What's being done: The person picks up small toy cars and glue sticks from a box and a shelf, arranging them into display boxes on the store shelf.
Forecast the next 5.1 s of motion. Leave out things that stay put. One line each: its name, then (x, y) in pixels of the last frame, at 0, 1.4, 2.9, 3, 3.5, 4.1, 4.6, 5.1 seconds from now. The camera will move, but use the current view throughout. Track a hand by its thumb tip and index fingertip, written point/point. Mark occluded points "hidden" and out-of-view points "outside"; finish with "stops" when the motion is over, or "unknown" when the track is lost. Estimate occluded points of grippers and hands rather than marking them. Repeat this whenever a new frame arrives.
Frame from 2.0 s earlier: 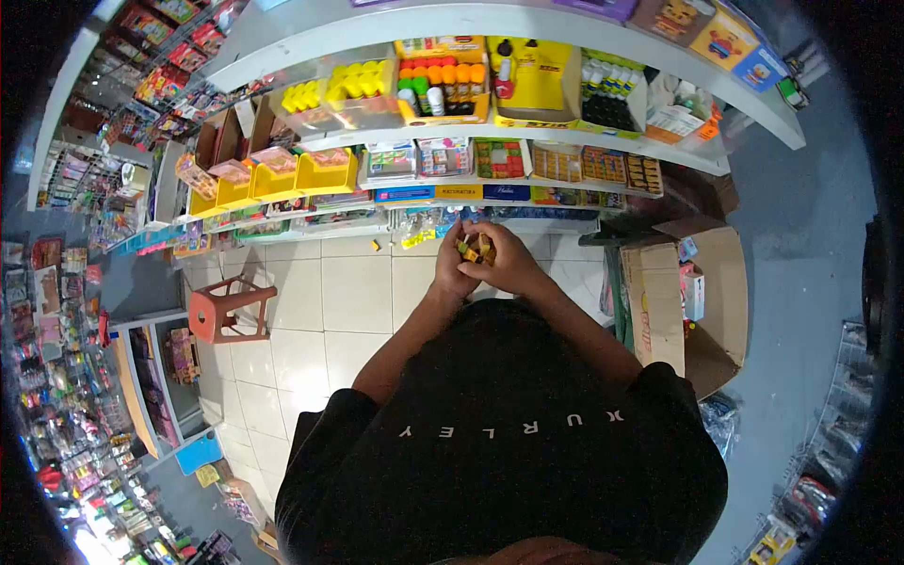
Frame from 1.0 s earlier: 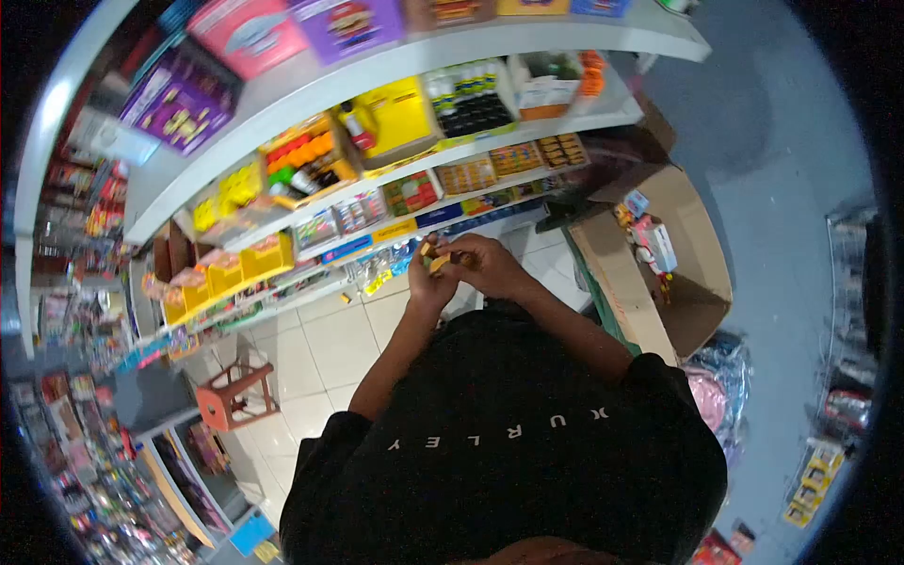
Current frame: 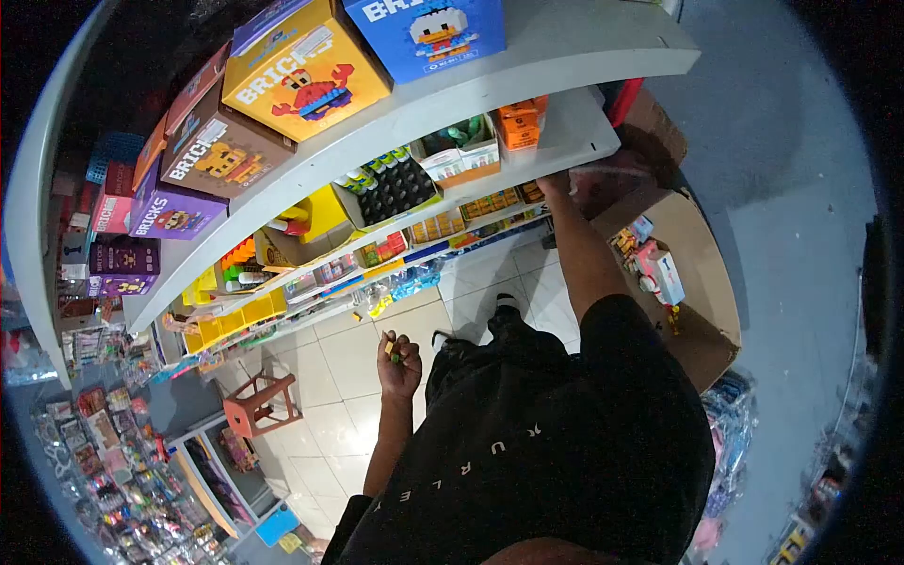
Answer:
handful of small yellow and black items: (393, 352) (375, 363) (354, 328) (359, 318) (392, 301) (366, 387) (357, 405) (333, 397)
left hand: (382, 334)/(390, 338) (361, 349)/(366, 341) (335, 316)/(345, 305) (339, 307)/(350, 296) (373, 291)/(389, 279) (348, 380)/(355, 373) (342, 402)/(348, 396) (321, 394)/(326, 386)
right hand: (533, 157)/(539, 146) (444, 211)/(447, 195) (432, 235)/(425, 224) (396, 275)/(396, 263) (399, 297)/(407, 290) (373, 227)/(372, 214) (367, 229)/(367, 214) (372, 238)/(373, 222)

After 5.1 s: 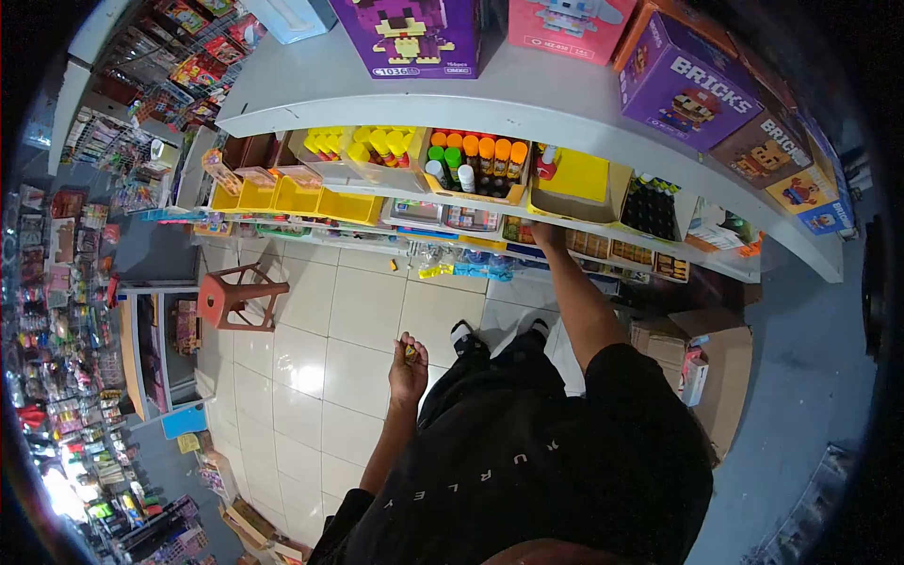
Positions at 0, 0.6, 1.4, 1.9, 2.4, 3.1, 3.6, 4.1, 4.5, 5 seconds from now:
handful of small yellow and black items: (410, 352) (427, 300) (509, 319) (490, 335) (502, 329) hidden hidden hidden hidden hidden
left hand: (394, 342)/(407, 336) (409, 286)/(435, 279) (503, 291)/(520, 294) (476, 312)/(495, 313) (481, 309)/(506, 301) (519, 284)/(543, 285) (494, 314)/(515, 310) (480, 315)/(502, 310) (478, 315)/(499, 313) (533, 332)/(540, 338)
right hand: (527, 215)/(533, 201) (496, 260)/(497, 254) (571, 302)/(575, 294) (635, 245)/(643, 238) (635, 234)/(644, 225) (567, 303)/(564, 296) (611, 227)/(614, 215) (609, 230)/(610, 218) (610, 249)/(609, 238) (590, 402)/(592, 396)

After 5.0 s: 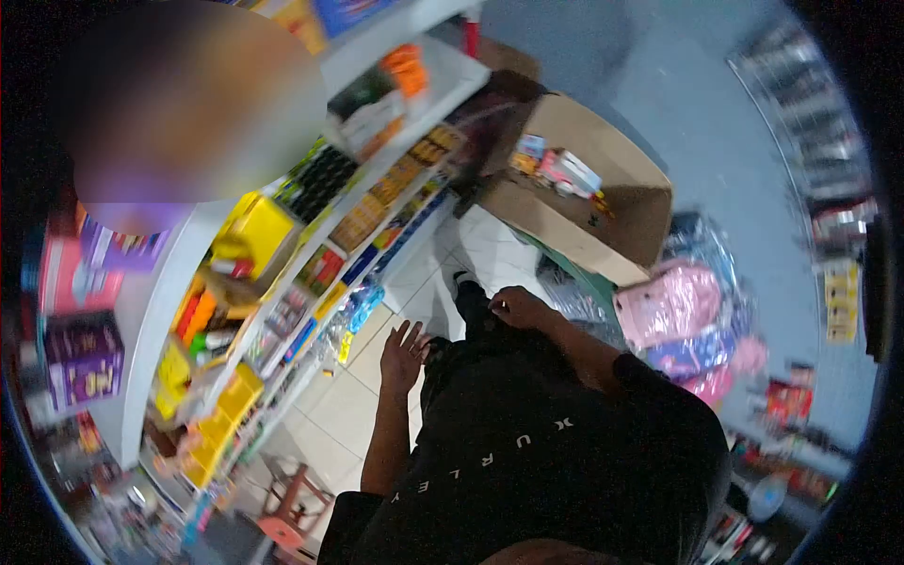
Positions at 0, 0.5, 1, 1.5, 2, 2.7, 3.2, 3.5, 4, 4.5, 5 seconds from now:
green glue stick: hidden (538, 214) (538, 214) hidden hidden hidden (544, 162) (495, 219) (394, 320) (340, 376) (333, 389)
handful of small colorful items: hidden (523, 209) (523, 209) hidden hidden hidden (539, 156) (489, 208) (379, 325) (331, 396) (331, 410)
left hand: (392, 330)/(408, 322) (435, 270)/(443, 268) (465, 288)/(470, 290) (510, 217)/(506, 220) (510, 218)/(506, 221) (505, 228)/(497, 234) (501, 192)/(513, 201) (474, 186)/(503, 175) (368, 303)/(384, 283) (312, 371)/(319, 358) (307, 400)/(314, 392)
right hand: (496, 309)/(493, 303) (582, 195)/(581, 189) (541, 228)/(538, 201) (529, 214)/(530, 194) (534, 204)/(531, 192) (522, 206)/(516, 194) (539, 160)/(538, 146) (505, 221)/(489, 196) (394, 332)/(373, 318) (335, 414)/(328, 397) (290, 416)/(303, 404)

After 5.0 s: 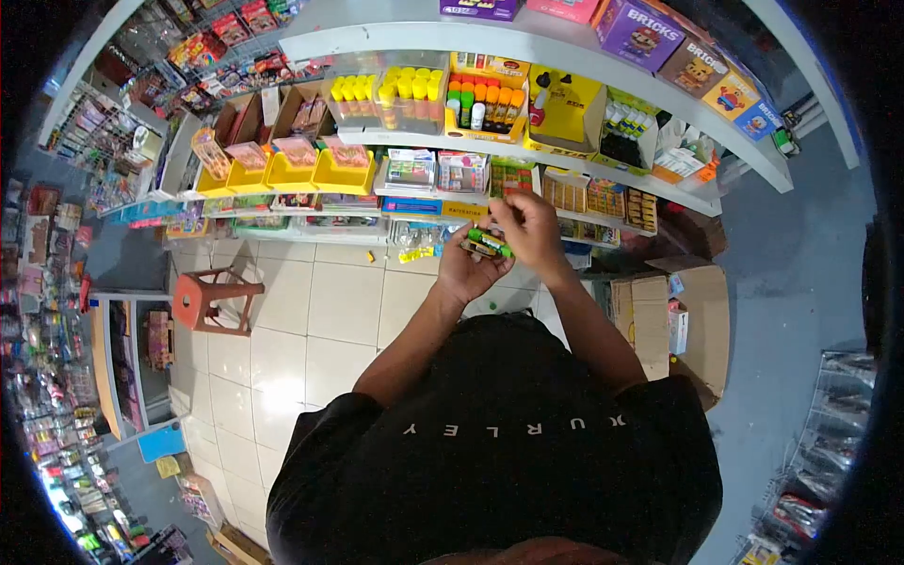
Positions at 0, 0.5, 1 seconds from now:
green glue stick: (489, 243) (468, 235) (487, 233)
handful of small colorful items: (479, 250) (459, 243) (471, 242)
left hand: (471, 223)/(490, 225) (443, 214)/(459, 213) (461, 214)/(481, 209)
right hand: (493, 208)/(502, 216) (497, 221)/(501, 224) (502, 250)/(507, 232)

